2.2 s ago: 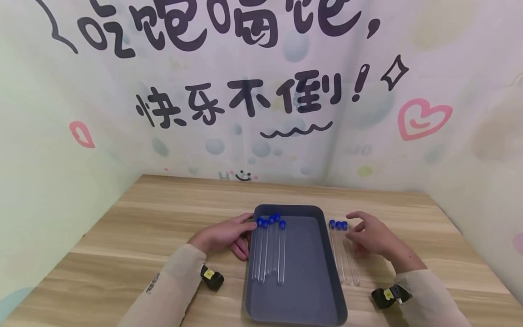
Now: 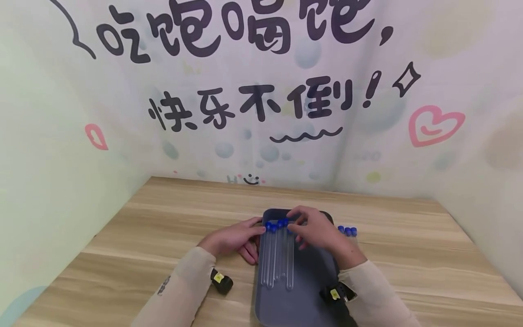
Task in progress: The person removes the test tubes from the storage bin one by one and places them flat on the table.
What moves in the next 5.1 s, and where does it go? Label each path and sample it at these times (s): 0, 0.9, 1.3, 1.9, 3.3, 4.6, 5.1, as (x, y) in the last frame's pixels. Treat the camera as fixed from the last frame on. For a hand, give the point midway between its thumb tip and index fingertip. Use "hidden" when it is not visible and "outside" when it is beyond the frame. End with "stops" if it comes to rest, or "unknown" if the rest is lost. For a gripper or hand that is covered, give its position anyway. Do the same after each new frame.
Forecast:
clear test tube with blue cap: (290, 259) (290, 259) (290, 259) (290, 258) (294, 258) (295, 253) (295, 247)
right hand: (287, 220) (287, 229) (286, 231) (284, 235) (289, 237) (289, 229) (290, 222)

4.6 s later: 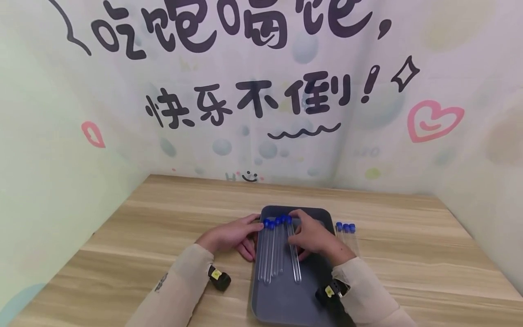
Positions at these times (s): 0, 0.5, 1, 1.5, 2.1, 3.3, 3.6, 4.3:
clear test tube with blue cap: (293, 250) (293, 244) (292, 237) (303, 233) (340, 235) (368, 247) (369, 251) (370, 256)
right hand: (287, 226) (287, 219) (288, 213) (300, 206) (334, 208) (358, 220) (359, 225) (359, 232)

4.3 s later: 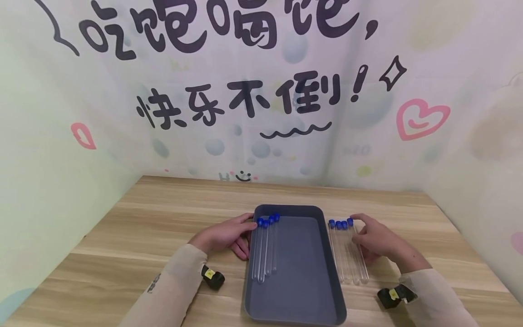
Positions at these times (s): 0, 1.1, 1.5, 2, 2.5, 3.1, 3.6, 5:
right hand: (350, 229) (348, 225) (339, 220) (330, 219) (320, 219) (294, 214) (276, 211) (274, 219)

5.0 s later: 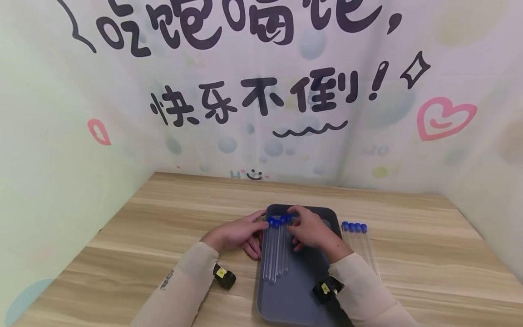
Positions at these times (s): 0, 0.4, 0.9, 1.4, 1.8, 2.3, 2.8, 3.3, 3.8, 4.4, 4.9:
clear test tube with blue cap: (287, 246) (287, 246) (286, 246) (286, 245) (286, 243) (286, 242) (286, 242) (287, 238) (284, 237) (290, 230) (307, 226)
right hand: (286, 219) (286, 223) (285, 222) (284, 221) (284, 221) (283, 220) (283, 220) (285, 217) (281, 215) (287, 208) (305, 201)

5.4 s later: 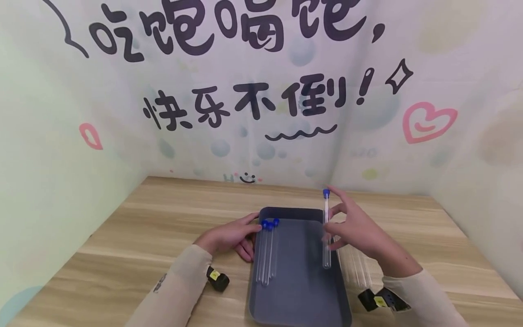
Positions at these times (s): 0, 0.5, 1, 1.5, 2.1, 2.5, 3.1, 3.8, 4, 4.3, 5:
clear test tube with blue cap: (327, 229) (349, 240) (357, 243) (366, 247) (370, 253) (371, 256) (369, 258) stops
right hand: (325, 205) (346, 217) (352, 219) (360, 224) (363, 231) (364, 234) (361, 236) (358, 227) (352, 225) (338, 219) (292, 215)

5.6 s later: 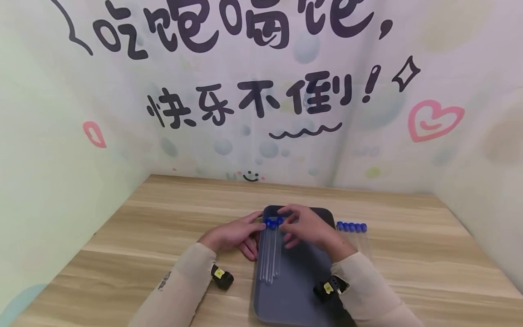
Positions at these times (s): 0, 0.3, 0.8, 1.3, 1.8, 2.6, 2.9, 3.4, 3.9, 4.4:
clear test tube with blue cap: (278, 248) (278, 248) (278, 248) (279, 248) (278, 247) (277, 246) (277, 245) (279, 242) (280, 231) (304, 221)
right hand: (278, 219) (278, 221) (278, 222) (278, 223) (275, 225) (276, 224) (274, 222) (276, 220) (280, 210) (303, 199)

